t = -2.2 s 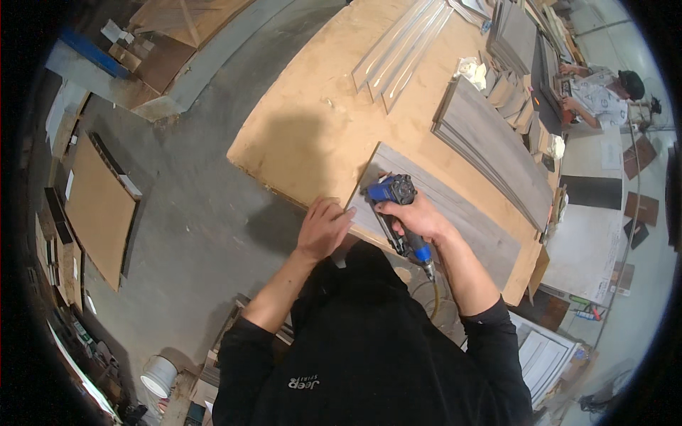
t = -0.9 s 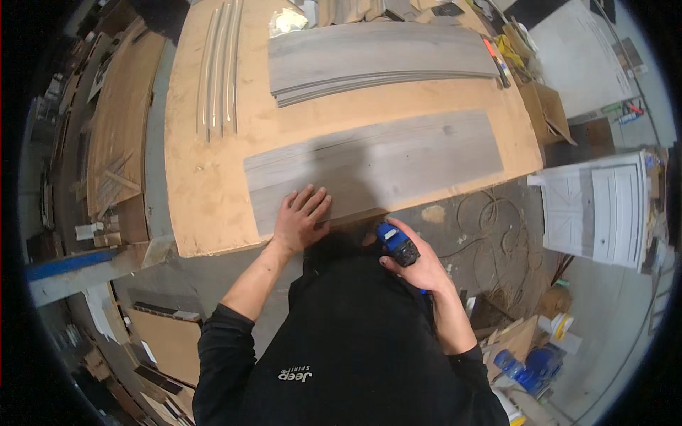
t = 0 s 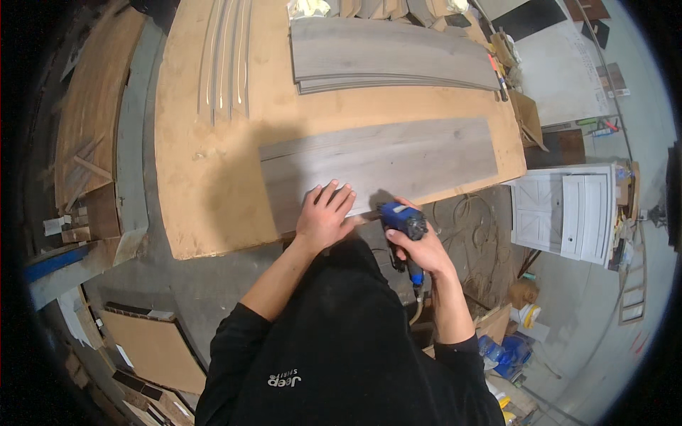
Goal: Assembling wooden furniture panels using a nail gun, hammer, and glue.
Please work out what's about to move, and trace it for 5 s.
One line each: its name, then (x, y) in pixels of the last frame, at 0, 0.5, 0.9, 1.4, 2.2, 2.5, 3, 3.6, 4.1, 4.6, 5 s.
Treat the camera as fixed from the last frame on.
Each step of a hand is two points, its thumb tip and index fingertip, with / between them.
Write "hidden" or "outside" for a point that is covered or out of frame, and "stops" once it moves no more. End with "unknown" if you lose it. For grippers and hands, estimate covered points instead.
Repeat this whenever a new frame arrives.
blue pneumatic nail gun: (405, 231) (433, 220) (448, 214) (466, 205) (442, 229) (426, 206) (366, 209) (365, 214) (381, 213) (403, 206) (414, 199)
grey framed wooden panel: (382, 173) (376, 172) (374, 171) (372, 169) (377, 175) (376, 184) (388, 193) (387, 194) (386, 194) (382, 193) (385, 189)
left hand: (350, 217)/(354, 195) (394, 206)/(400, 181) (393, 205)/(400, 182) (386, 206)/(398, 180) (334, 153)/(321, 142) (333, 160)/(319, 151) (326, 153)/(322, 170) (324, 152)/(318, 171) (322, 148)/(322, 167) (338, 149)/(328, 157) (383, 132)/(361, 147)
right hand: (389, 234)/(394, 201) (430, 217)/(433, 191) (449, 209)/(451, 186) (471, 199)/(468, 180) (443, 231)/(446, 197) (416, 210)/(417, 169) (362, 211)/(337, 151) (359, 215)/(334, 159) (376, 218)/(359, 155) (393, 199)/(393, 150) (413, 199)/(411, 143)

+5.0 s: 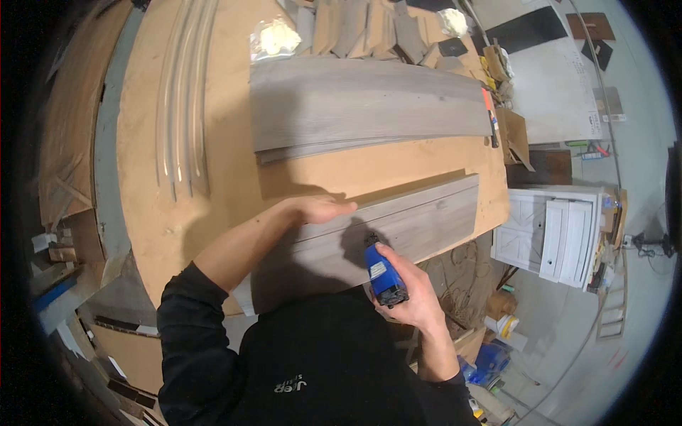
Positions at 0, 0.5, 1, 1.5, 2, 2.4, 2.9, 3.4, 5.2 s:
blue pneumatic nail gun: (385, 275) (391, 264) (401, 268) (445, 235) (448, 201) (471, 189) (483, 183) stops
orange-handled claw hammer: (490, 113) (490, 113) (490, 113) (490, 113) (490, 113) (490, 113) (490, 113) (496, 110) (356, 242)
grey framed wooden panel: (360, 236) (359, 241) (347, 237) (344, 232) (344, 239) (341, 239) (341, 239) (341, 239) (342, 216)
left hand: (357, 207)/(335, 211) (352, 211)/(340, 229) (345, 198)/(337, 197) (377, 202)/(369, 191) (378, 199)/(367, 193) (376, 199)/(366, 196) (371, 198)/(365, 192) (369, 199)/(365, 192) (304, 290)/(293, 265)
right hand: (379, 296)/(382, 245) (384, 281)/(391, 232) (391, 282)/(400, 236) (434, 244)/(441, 210) (441, 205)/(436, 182) (460, 193)/(460, 169) (485, 169)/(491, 156) (497, 125)/(494, 124) (353, 261)/(351, 250)

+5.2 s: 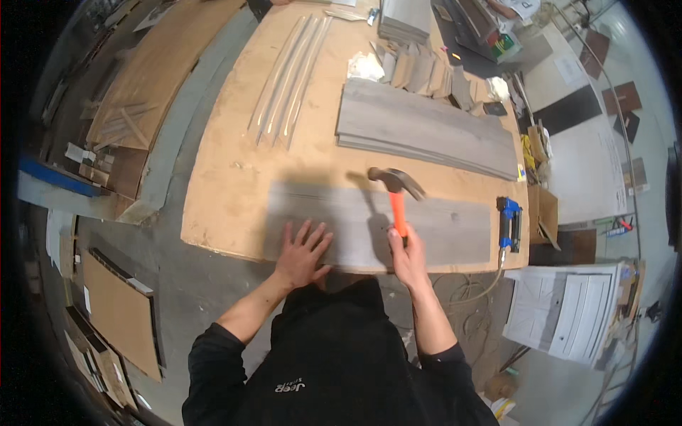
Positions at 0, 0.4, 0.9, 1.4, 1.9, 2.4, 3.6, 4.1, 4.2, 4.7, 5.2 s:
orange-handled claw hammer: (397, 208) (431, 290) (391, 295) (374, 281) (462, 285) (448, 287) (465, 279) (496, 230) (494, 216) (533, 242) (531, 251)
left hand: (329, 264)/(331, 234) (342, 265)/(351, 233) (320, 265)/(330, 233) (321, 263)/(328, 232) (355, 265)/(368, 238) (372, 266)/(383, 241) (368, 265)/(380, 239) (282, 201)/(269, 183) (270, 196)/(258, 185) (239, 183)/(239, 195) (230, 206)/(237, 212)
right hand: (390, 227)/(389, 225) (417, 297)/(417, 288) (379, 305)/(383, 291) (365, 290)/(371, 285) (445, 292)/(437, 289) (428, 292)/(428, 288) (459, 287)/(458, 289) (486, 234)/(487, 233) (484, 219)/(484, 219) (526, 233)/(521, 229) (528, 244)/(525, 243)

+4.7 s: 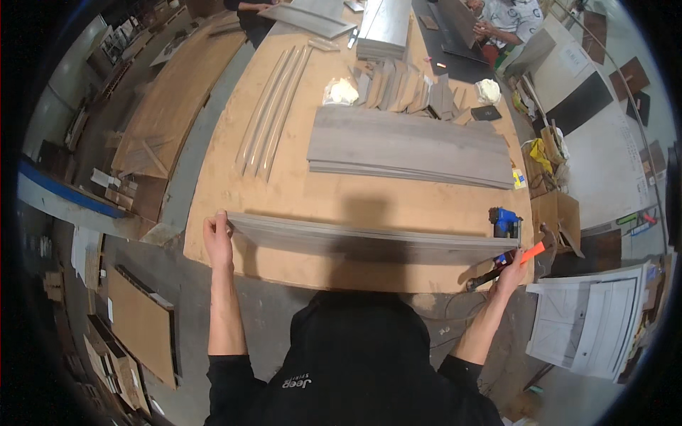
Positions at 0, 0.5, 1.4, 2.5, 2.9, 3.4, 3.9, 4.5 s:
orange-handled claw hammer: (527, 256) (529, 266) (509, 264) (492, 209) (503, 209) (489, 215) (470, 211) (474, 219)
grey framed wooden panel: (373, 241) (359, 255) (345, 244) (354, 240) (369, 233) (348, 243) (347, 245) (350, 240)
left hand: (222, 211)/(224, 221) (213, 229)/(219, 235) (229, 242)/(229, 242) (262, 271)/(256, 271) (266, 268)/(249, 268) (258, 267)/(245, 263) (246, 212)/(236, 210) (210, 213)/(212, 217)
right hand: (520, 247)/(517, 242) (527, 258)/(526, 257) (499, 261)/(500, 262) (489, 236)/(495, 225) (495, 233)/(503, 224) (487, 239)/(494, 230) (469, 237)/(479, 233) (508, 257)/(508, 251)

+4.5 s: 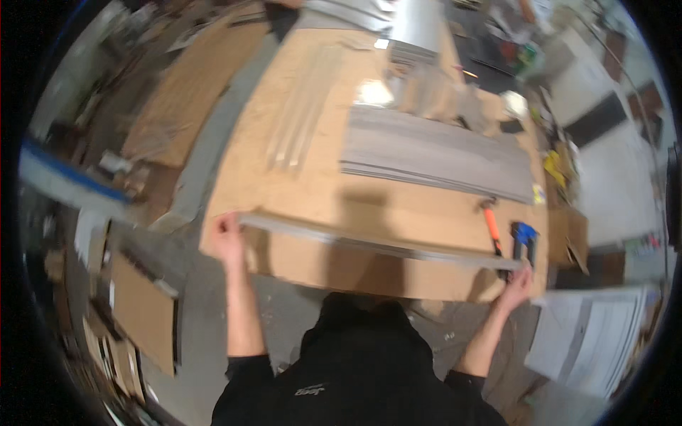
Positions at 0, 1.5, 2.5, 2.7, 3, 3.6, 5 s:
grey framed wooden panel: (378, 245) (325, 304) outside outside outside outside hidden
left hand: (229, 211)/(230, 215) (258, 353)/(259, 356) outside outside outside outside (347, 336)/(347, 330)
right hand: (523, 266)/(523, 260) (429, 209)/(428, 206) outside/(244, 418) outside outside outside/(240, 424) (480, 252)/(491, 241)

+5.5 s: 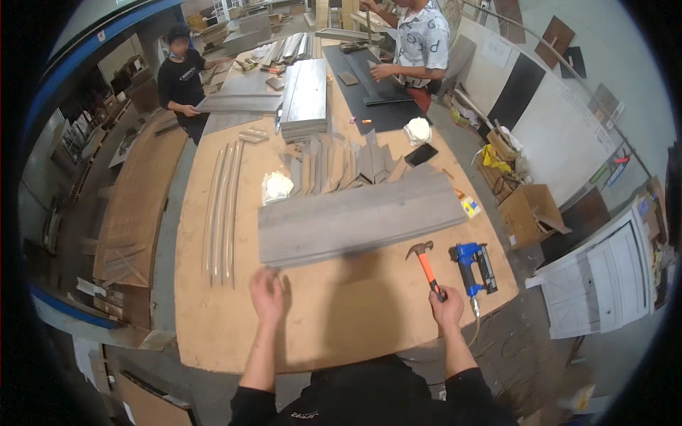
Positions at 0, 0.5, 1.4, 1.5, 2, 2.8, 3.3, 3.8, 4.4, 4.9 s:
orange-handled claw hammer: (427, 268) (408, 231) (359, 144) stops
plain grey wooden panel: (360, 216) (357, 221) (356, 236) (358, 243) (336, 313) (355, 304) (364, 311) stops
long grey mitred trim strip: (212, 211) (212, 211) (212, 211) (212, 211) (212, 211) (212, 211) (212, 211) (210, 218) (217, 253) (281, 165)
left hand: (277, 281)/(270, 271) (295, 273)/(274, 259) (298, 297)/(285, 283) (301, 314)/(289, 300) (249, 378)/(241, 366) (259, 332)/(241, 320) (226, 298)/(212, 289) (218, 280)/(209, 269) (273, 350)/(273, 329) (285, 283)/(261, 252)
right hand: (432, 293)/(440, 288) (407, 259)/(409, 256) (405, 265)/(404, 261) (409, 264)/(404, 261) (402, 298)/(402, 294) (472, 265)/(478, 254) (396, 316)/(405, 299) (327, 326)/(332, 312) (245, 316)/(249, 307) (315, 301)/(330, 278)

